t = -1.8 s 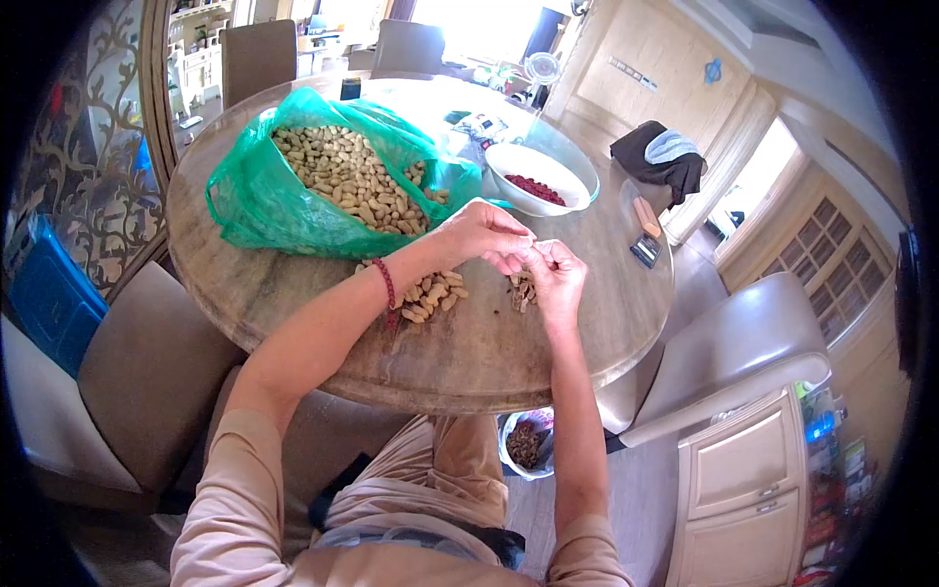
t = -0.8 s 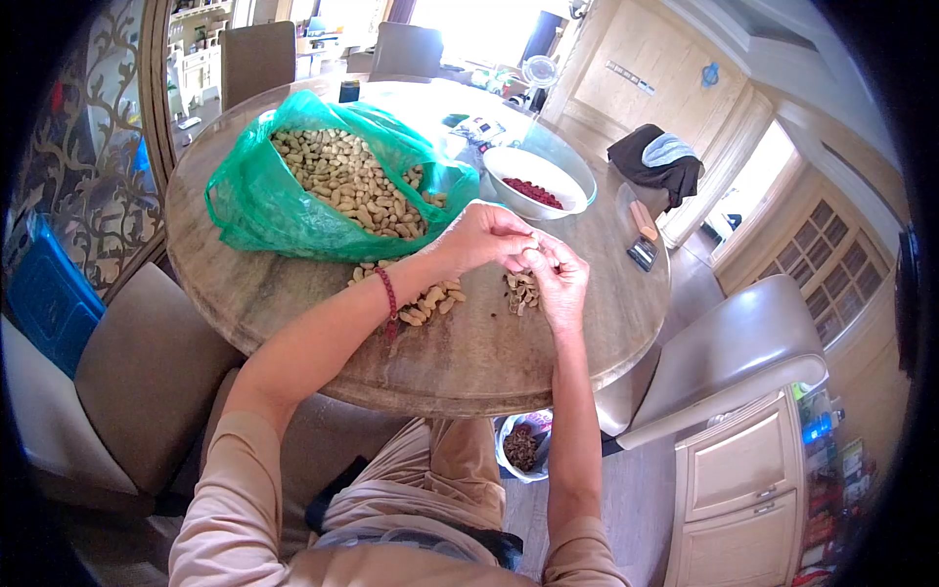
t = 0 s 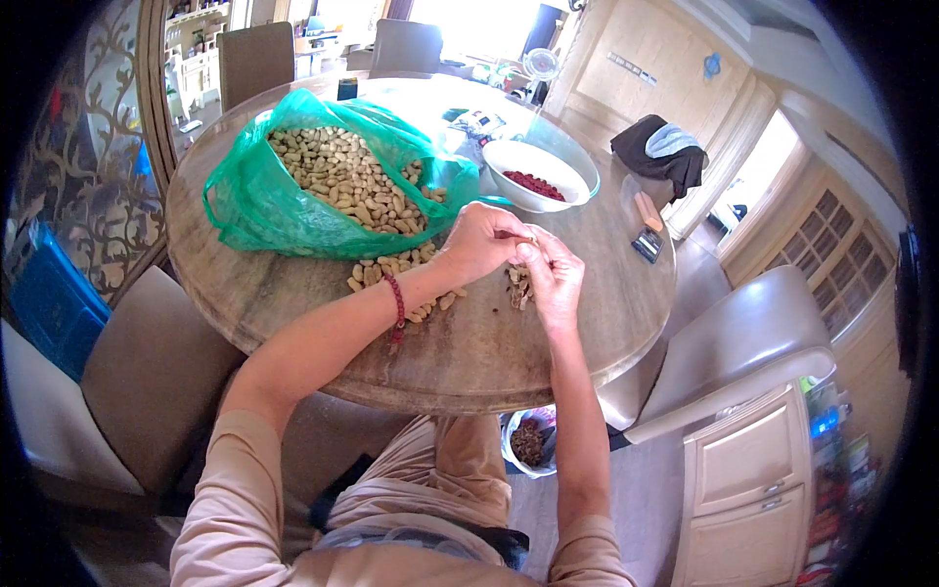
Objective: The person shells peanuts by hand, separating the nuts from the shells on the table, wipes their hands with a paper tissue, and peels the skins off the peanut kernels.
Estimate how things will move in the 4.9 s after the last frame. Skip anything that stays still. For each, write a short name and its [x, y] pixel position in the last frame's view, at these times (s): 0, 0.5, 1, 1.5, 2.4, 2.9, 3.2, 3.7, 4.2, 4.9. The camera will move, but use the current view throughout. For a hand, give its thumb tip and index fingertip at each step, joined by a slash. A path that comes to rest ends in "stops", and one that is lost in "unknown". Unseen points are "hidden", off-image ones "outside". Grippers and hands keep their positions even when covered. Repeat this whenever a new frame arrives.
peanut in shell: [527, 241] [530, 231] [531, 233] [531, 235] [528, 239] [524, 249] [523, 249] [516, 241] [519, 249] [518, 262]
left hand: [528, 246]/[529, 241] [530, 237]/[535, 224] [528, 238]/[532, 225] [524, 240]/[527, 229] [522, 241]/[525, 234] [514, 253]/[517, 248] [513, 252]/[515, 249] [512, 247]/[518, 237] [517, 257]/[519, 249] [514, 268]/[514, 265]
right hand: [518, 245]/[523, 226] [538, 235]/[533, 231] [526, 241]/[529, 222] [516, 246]/[530, 218] [535, 239]/[528, 237] [523, 250]/[518, 258] [525, 253]/[521, 256] [519, 246]/[515, 245] [523, 255]/[522, 259] [524, 257]/[522, 262]

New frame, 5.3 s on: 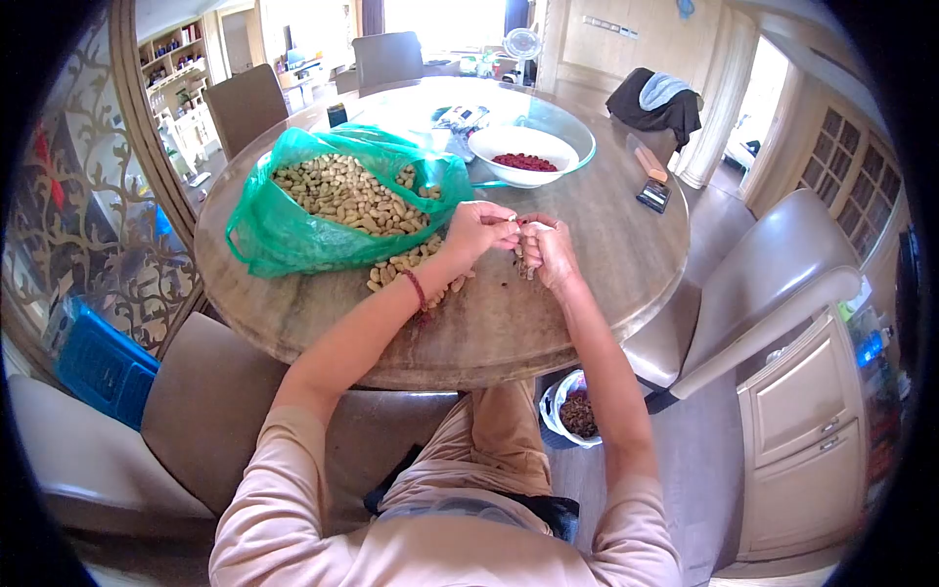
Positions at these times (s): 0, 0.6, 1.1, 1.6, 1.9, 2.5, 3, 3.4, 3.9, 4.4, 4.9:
left hand: [515, 226]/[515, 219] [505, 224]/[506, 224] [506, 219]/[511, 222] [509, 217]/[516, 212] [485, 191]/[489, 179] [482, 204]/[484, 192] [499, 209]/[499, 215] [505, 213]/[505, 216] [480, 231]/[483, 230] [478, 241]/[479, 234] [472, 252]/[471, 244]
right hand: [524, 225]/[520, 226] [508, 233]/[514, 232] [523, 226]/[524, 228] [557, 206]/[547, 219] [524, 221]/[517, 226] [463, 260]/[461, 252] [510, 222]/[518, 217] [508, 224]/[516, 218] [554, 164]/[544, 179] [518, 127]/[513, 130] [462, 122]/[457, 123]

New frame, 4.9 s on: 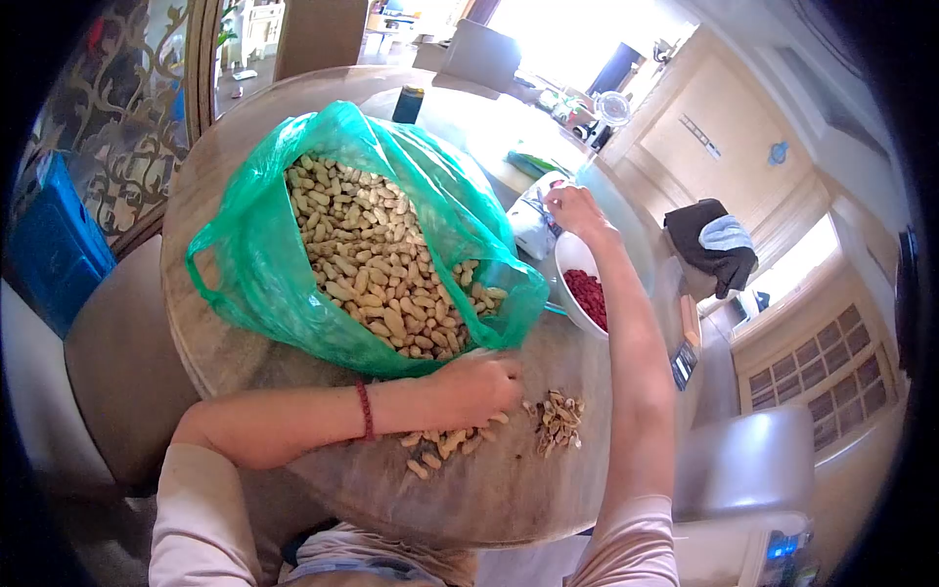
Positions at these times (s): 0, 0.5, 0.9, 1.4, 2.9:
white paper tissue: hidden [547, 197] [545, 194] [575, 162] [592, 483]
left hand: [504, 410]/[507, 398] [495, 413]/[494, 402] [495, 409]/[493, 402] [501, 407]/[497, 399] [556, 435]/[569, 421]
right hand: [554, 206]/[547, 202] [547, 220]/[546, 212] [546, 201]/[550, 203] [592, 150]/[595, 148] [708, 462]/[687, 416]

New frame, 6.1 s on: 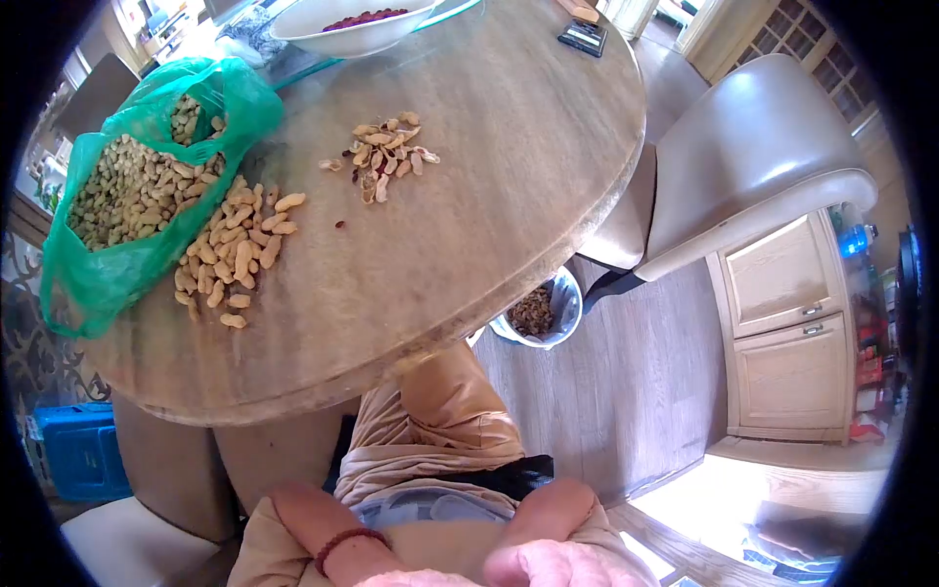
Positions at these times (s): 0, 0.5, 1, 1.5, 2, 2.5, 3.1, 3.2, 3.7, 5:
white paper tissue: hidden hidden hidden [512, 450] [511, 407] [476, 406] [538, 529] [552, 554] [498, 410] hidden
left hand: outside outside outside [436, 442]/[481, 434] [440, 408]/[461, 385] [443, 419]/[460, 391] outside/[427, 577] outside [468, 454]/[492, 435] [447, 353]/[460, 336]
right hand: outside [659, 586]/outside [617, 543]/[604, 562] [557, 426]/[561, 428] [584, 425]/[564, 401] [501, 459]/[523, 390] [554, 586]/[525, 571] [548, 584]/[521, 575] [490, 431]/[493, 406] [536, 319]/[534, 317]

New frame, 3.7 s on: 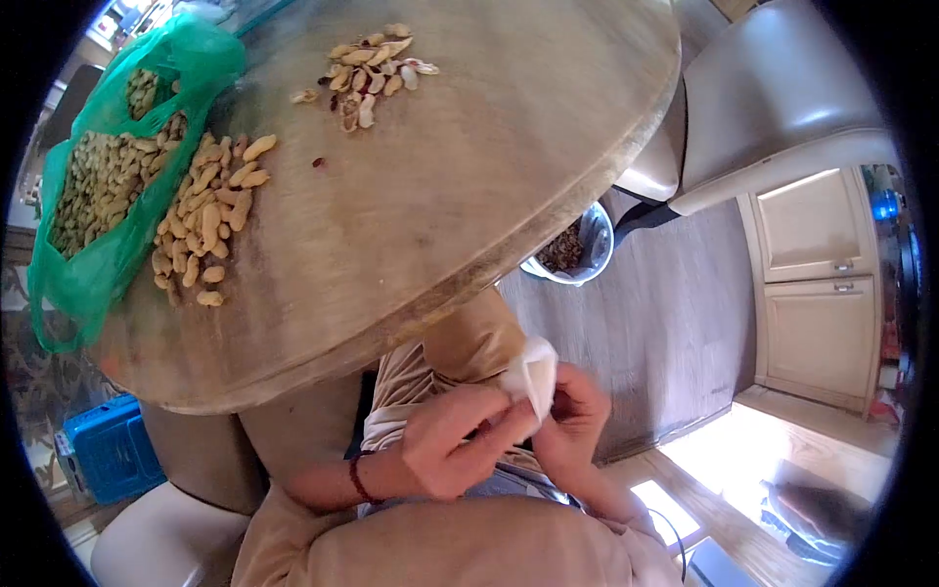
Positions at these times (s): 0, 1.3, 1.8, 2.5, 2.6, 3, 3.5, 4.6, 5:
bunch of empty peanut shells: [371, 73] [371, 73] [371, 73] [371, 73] [371, 73] [334, 70] [352, 67] outside [724, 147]
left hand: [498, 432]/[526, 412] [469, 300]/[483, 279] [451, 358]/[467, 339] [93, 393]/[71, 392] [49, 227]/[51, 212] [130, 121]/[135, 115] [158, 138]/[168, 144] [165, 137]/[170, 148] [181, 126]/[185, 123]
right hand: [522, 399]/[525, 369] [565, 253]/[563, 251] [574, 253]/[573, 251] [407, 220]/[394, 56] [349, 194]/[332, 44] [273, 121]/[274, 79] [299, 120]/[276, 51] outside [728, 106]/[730, 126]

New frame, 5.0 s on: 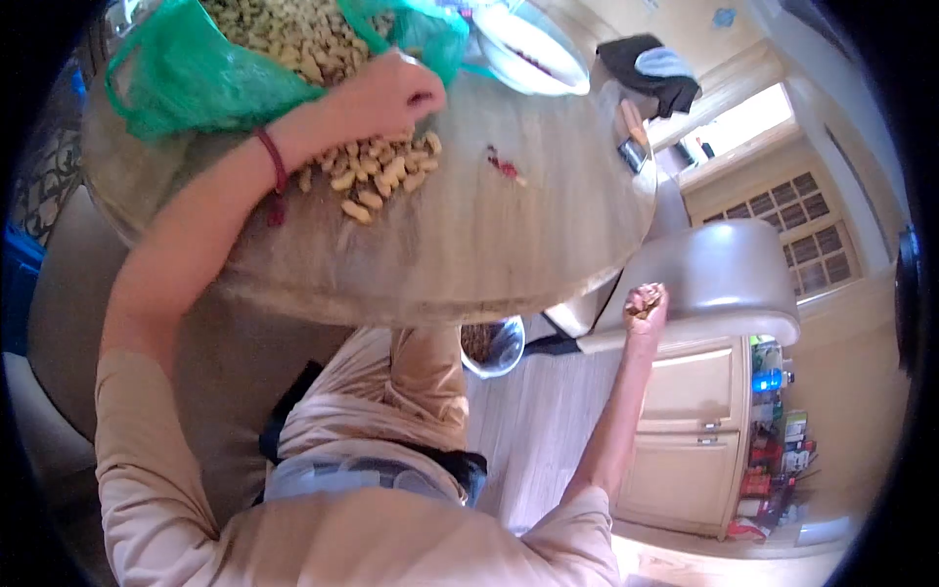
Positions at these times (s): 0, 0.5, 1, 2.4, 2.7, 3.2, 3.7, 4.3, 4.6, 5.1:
bunch of empty peanut shells: [643, 304] [536, 339] hidden hidden hidden hidden hidden hidden hidden hidden
peanut in shell: hidden hidden hidden hidden [456, 136] [500, 102] stops
left hand: [437, 100]/[433, 98] [438, 98]/[435, 94] [424, 86]/[423, 82] [437, 91]/[444, 81] [443, 126]/[451, 116] [491, 106]/[497, 91] [504, 104]/[509, 85] [487, 108]/[498, 88] [490, 112]/[503, 94] [493, 113]/[504, 94]
right hand: [657, 279]/[653, 291] [551, 320]/[544, 321] [609, 325]/[594, 332] [491, 106]/[487, 97] [476, 133]/[477, 125] [505, 103]/[503, 99] [505, 99]/[501, 96] [491, 104]/[486, 104] [497, 100]/[490, 101] [503, 98]/[493, 108]

